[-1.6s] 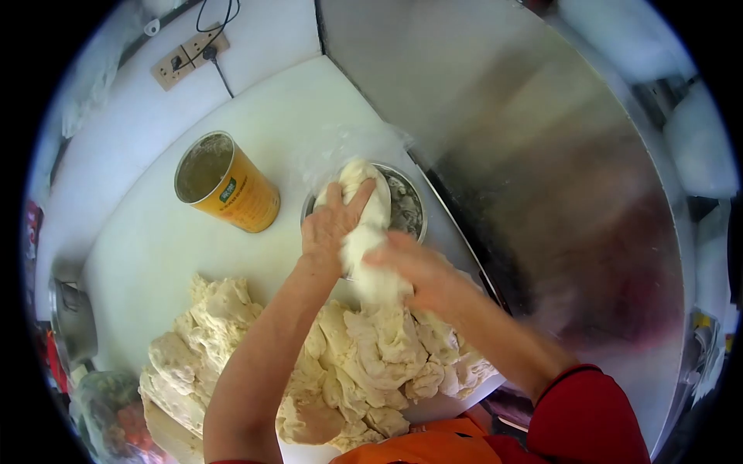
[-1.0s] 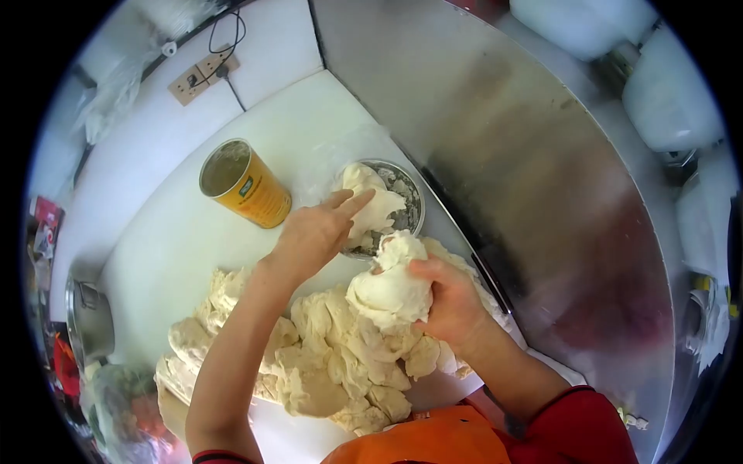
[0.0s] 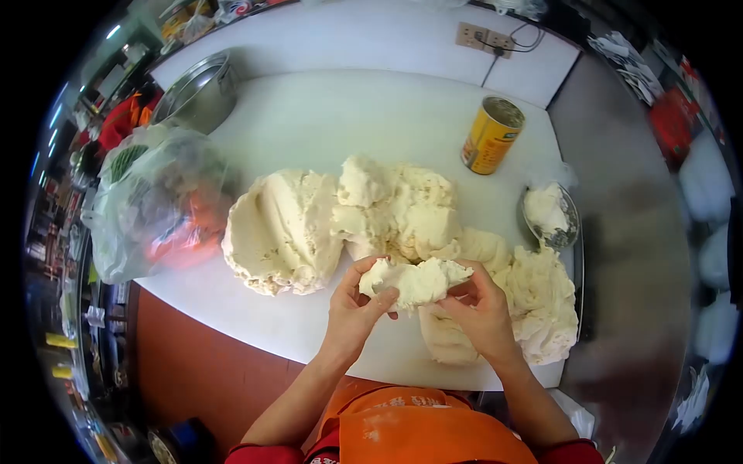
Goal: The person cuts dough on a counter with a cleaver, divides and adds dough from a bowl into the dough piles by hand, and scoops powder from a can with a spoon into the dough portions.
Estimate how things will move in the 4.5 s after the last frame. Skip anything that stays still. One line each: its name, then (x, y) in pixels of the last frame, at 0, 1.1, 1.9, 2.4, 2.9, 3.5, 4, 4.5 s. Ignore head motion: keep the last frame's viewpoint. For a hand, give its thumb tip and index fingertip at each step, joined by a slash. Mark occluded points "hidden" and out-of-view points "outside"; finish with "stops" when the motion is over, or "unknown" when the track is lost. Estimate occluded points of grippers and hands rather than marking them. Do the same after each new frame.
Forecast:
large chunk of dough: (413, 282) (266, 204) hidden hidden hidden hidden hidden hidden
left hand: (396, 291)/(386, 259) (247, 217)/(258, 194) (256, 220)/(257, 198) (274, 239)/(274, 216) (424, 232)/(453, 194) (551, 230)/(560, 207) (544, 222)/(546, 204) (537, 222)/(551, 204)
right hand: (439, 299)/(445, 264) (278, 247)/(270, 225) (331, 293)/(316, 276) (462, 334)/(458, 313) (564, 242)/(576, 226) (551, 219)/(559, 208) (549, 218)/(554, 218) (554, 230)/(549, 225)

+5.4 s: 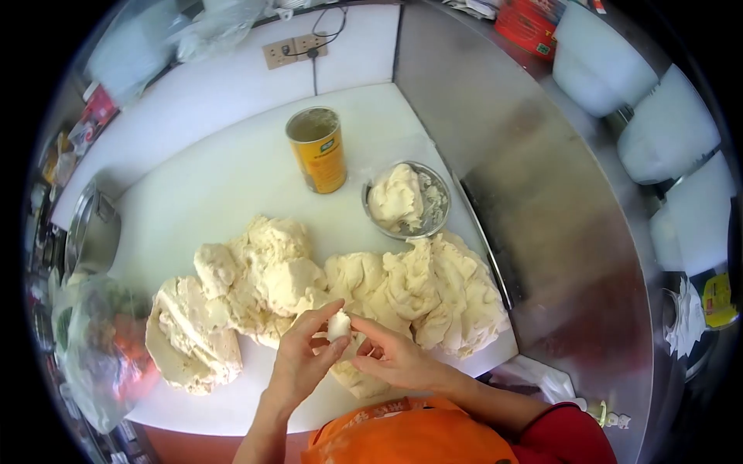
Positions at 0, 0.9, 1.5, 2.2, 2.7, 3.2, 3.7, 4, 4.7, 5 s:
left hand: (344, 342)/(341, 303) (262, 317)/(263, 287) (268, 330)/(270, 308) (276, 335)/(278, 317) (340, 328)/(348, 304) (359, 332)/(364, 311) (360, 326)/(363, 305) (361, 325)/(363, 302) (291, 383)/(287, 366) (277, 390)/(273, 373)
right hand: (354, 362)/(347, 313) (351, 391)/(337, 373) (364, 392)/(350, 378) (481, 313)/(475, 299) (461, 267)/(455, 251) (442, 221)/(438, 206) (405, 213)/(399, 194) (411, 223)/(405, 205) (324, 244)/(313, 216) (320, 177)/(327, 143)

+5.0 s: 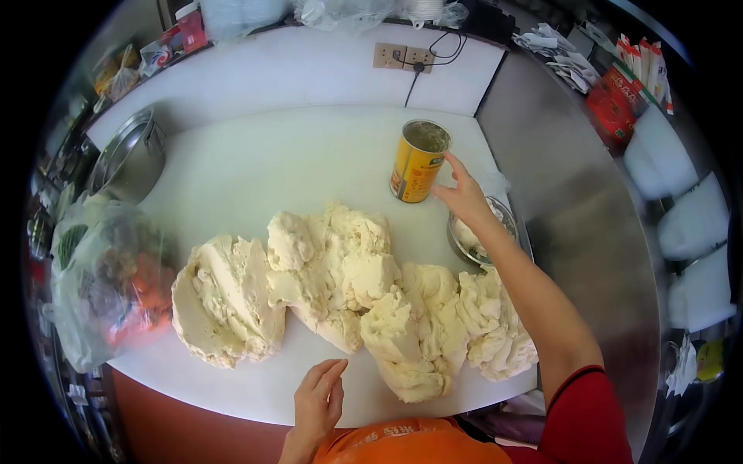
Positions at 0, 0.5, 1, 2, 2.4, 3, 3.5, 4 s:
yellow tin can: (419, 161) (412, 165) (313, 373) (233, 439) (229, 435) (228, 424) (229, 426) (226, 408)
long thin metal spoon: hidden hidden hidden hidden hidden hidden (199, 416) (195, 388)
left hand: (338, 380)/(344, 363) (297, 336)/(300, 316) (213, 329)/(265, 302) (180, 437)/(196, 409) (176, 426)/(196, 405) (172, 433)/(188, 415) (183, 441)/(193, 418) (191, 433)/(206, 411)
right hand: (434, 187)/(443, 159) (423, 184)/(435, 172) (370, 385)/(371, 376) (229, 449)/(228, 447) (206, 424)/(202, 422) (224, 410)/(226, 406) (221, 407)/(225, 409) (226, 375)/(225, 376)

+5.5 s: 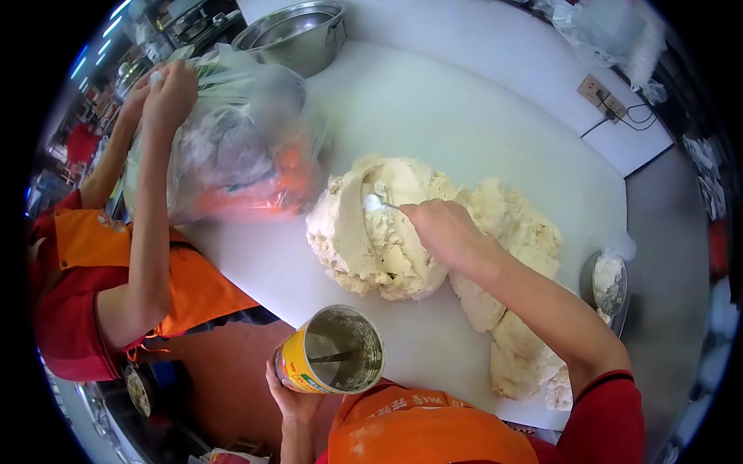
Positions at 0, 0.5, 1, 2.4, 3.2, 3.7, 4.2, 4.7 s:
yellow tin can: (330, 351) (328, 356) (332, 364) (327, 346) (336, 369) (331, 354) (330, 335) (335, 341)
long thin metal spoon: (385, 205) (383, 212) (396, 223) (396, 228) (377, 296) (364, 344) (372, 323) (371, 327)
left hand: (265, 361)/(299, 341) (263, 366)/(292, 344) (269, 376)/(299, 355) (267, 362)/(292, 341) (268, 360)/(297, 330) (264, 361)/(287, 336) (270, 355)/(298, 333) (274, 353)/(300, 332)
right hand: (430, 227)/(411, 212) (416, 243)/(403, 224) (446, 264)/(428, 239) (445, 266)/(429, 243) (395, 379)/(382, 363) (407, 344)/(391, 340) (433, 327)/(412, 323) (426, 330)/(407, 325)

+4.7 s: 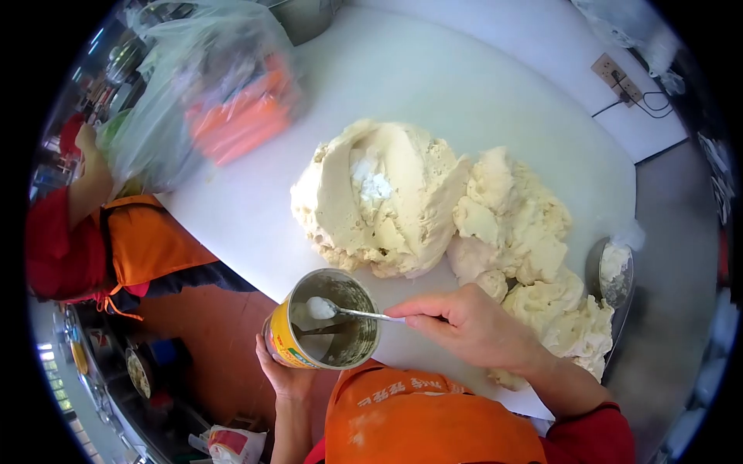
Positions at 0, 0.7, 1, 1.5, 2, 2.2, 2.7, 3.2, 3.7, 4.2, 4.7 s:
long thin metal spoon: (351, 312) (395, 213) (396, 194) (393, 196) (385, 200) (395, 196) (377, 179) (391, 193) (407, 205) (404, 207) (387, 217)
right hand: (413, 319)/(393, 311) (449, 227)/(433, 223) (433, 209)/(422, 201) (424, 213)/(413, 205) (415, 217)/(406, 210) (427, 207)/(417, 203) (405, 195)/(396, 191) (422, 212)/(409, 203) (439, 226)/(427, 216) (434, 229)/(423, 219) (411, 236)/(403, 229)

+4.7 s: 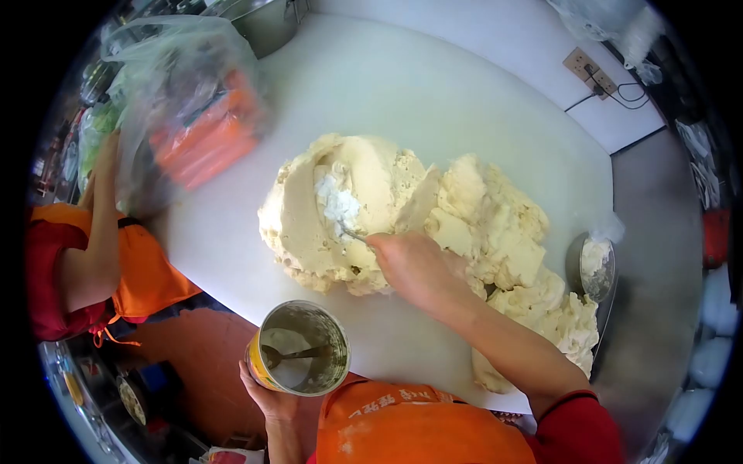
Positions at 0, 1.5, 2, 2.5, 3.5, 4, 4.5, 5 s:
yellow tin can: (297, 349) (295, 351) (298, 353) (297, 351) (291, 342) (297, 331) (319, 345) (407, 376)
long thin metal spoon: (355, 235) (345, 216) (363, 185) (329, 179) (348, 182) (351, 181) (369, 365) hidden
left hand: (239, 361)/(261, 337) (233, 360)/(256, 333) (242, 359)/(261, 338) (232, 352)/(255, 330) (225, 324)/(248, 306) (225, 303)/(259, 284) (233, 334)/(270, 311) (329, 366)/(364, 337)
right hand: (381, 253)/(373, 246) (375, 233)/(367, 228) (398, 200)/(387, 191) (364, 201)/(358, 201) (393, 217)/(375, 197) (399, 224)/(379, 190) (448, 394)/(432, 383) (477, 409)/(475, 402)

